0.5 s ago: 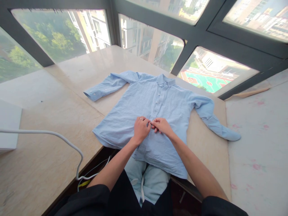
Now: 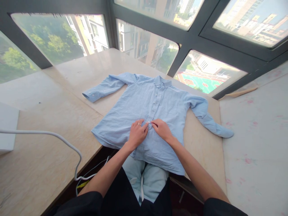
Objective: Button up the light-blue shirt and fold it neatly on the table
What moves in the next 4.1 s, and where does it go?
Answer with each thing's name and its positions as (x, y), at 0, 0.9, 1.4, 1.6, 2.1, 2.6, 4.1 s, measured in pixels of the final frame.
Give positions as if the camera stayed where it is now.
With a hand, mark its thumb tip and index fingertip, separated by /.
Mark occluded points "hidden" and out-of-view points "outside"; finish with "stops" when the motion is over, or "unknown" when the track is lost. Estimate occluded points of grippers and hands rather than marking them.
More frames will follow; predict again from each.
left hand: (147, 128)/(149, 123) (149, 136)/(149, 126) (133, 139)/(129, 127) (117, 134)/(108, 125) (98, 127)/(98, 123) (121, 119)/(118, 112) (150, 111)/(151, 113)
right hand: (152, 124)/(150, 124) (153, 125)/(152, 120) (168, 135)/(168, 126) (168, 135)/(168, 126) (168, 135)/(168, 126) (168, 129)/(168, 124) (155, 112)/(152, 113)

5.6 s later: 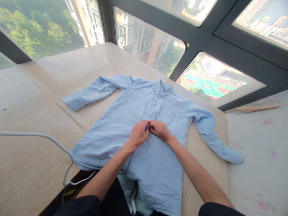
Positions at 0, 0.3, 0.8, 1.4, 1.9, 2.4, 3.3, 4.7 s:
left hand: (147, 129)/(151, 123) (146, 127)/(149, 125) (146, 126)/(148, 125) (145, 125)/(146, 125) (146, 125)/(145, 125) (146, 125)/(144, 124) (145, 125)/(144, 123) (111, 145)/(106, 135)
right hand: (150, 127)/(149, 127) (150, 126)/(148, 126) (150, 127)/(147, 125) (150, 125)/(147, 120) (151, 126)/(149, 127) (148, 128)/(148, 129) (148, 126)/(149, 129) (168, 140)/(174, 131)

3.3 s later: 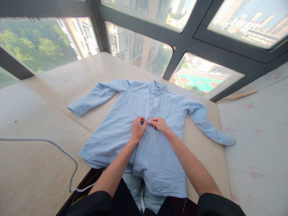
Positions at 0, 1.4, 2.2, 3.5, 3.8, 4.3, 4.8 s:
light-blue button-up shirt: (147, 123) (148, 122) (148, 122) (148, 137) (150, 132) (148, 131) (147, 127)
left hand: (145, 121)/(145, 120) (117, 143)/(111, 134) (81, 147)/(82, 148) (88, 160)/(81, 151) (82, 166)/(72, 155) (127, 143)/(125, 133) (145, 118)/(149, 116)
right hand: (148, 122)/(150, 125) (168, 133)/(172, 124) (170, 135)/(172, 127) (185, 184)/(187, 169) (185, 193)/(186, 172) (167, 154)/(167, 143) (158, 119)/(153, 112)

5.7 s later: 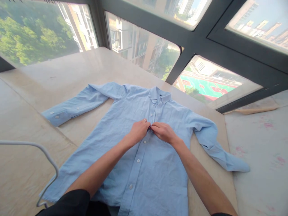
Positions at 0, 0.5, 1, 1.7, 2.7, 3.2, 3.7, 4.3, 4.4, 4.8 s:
left hand: (147, 127)/(148, 129) (146, 127)/(149, 129) (148, 127)/(149, 126) (148, 128)/(151, 123) (148, 130)/(149, 124) (147, 129)/(150, 122) stops
right hand: (153, 129)/(151, 130) (153, 129)/(149, 130) (152, 129)/(148, 129) (151, 131)/(148, 131) (151, 129)/(147, 126) (151, 128)/(147, 124) (152, 128)/(147, 124) (154, 125)/(153, 126) (151, 127)/(151, 128) (150, 128)/(149, 129)

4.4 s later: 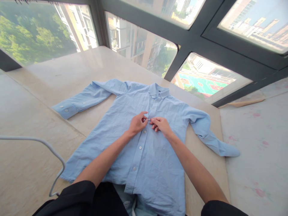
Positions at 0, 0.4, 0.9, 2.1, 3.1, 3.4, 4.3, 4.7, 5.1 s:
left hand: (147, 121)/(148, 113) (146, 121)/(148, 114) (147, 120)/(148, 115) (147, 119)/(147, 120) (149, 121)/(149, 114) (148, 124)/(146, 114) (119, 132)/(114, 122) (115, 132)/(109, 122) (115, 132)/(109, 122)
right hand: (151, 119)/(151, 121) (150, 121)/(149, 121) (148, 121)/(149, 122) (148, 121)/(150, 122) (168, 128)/(170, 121) stops

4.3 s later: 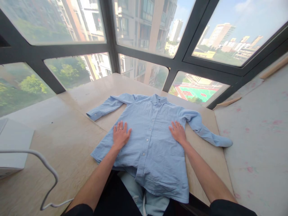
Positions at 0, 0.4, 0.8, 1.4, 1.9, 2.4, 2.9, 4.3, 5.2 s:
left hand: (130, 129)/(126, 123) (128, 129)/(123, 123) (128, 129)/(123, 123) (130, 122)/(126, 120) (151, 114)/(153, 112) (153, 113)/(154, 114) (153, 113)/(154, 115) (156, 109)/(154, 110) (155, 110)/(155, 109)
right hand: (170, 127)/(172, 122) (170, 127)/(172, 122) (170, 127)/(172, 122) (170, 128)/(172, 122) (164, 112)/(164, 110) (157, 113)/(154, 110) (159, 113)/(155, 113) stops

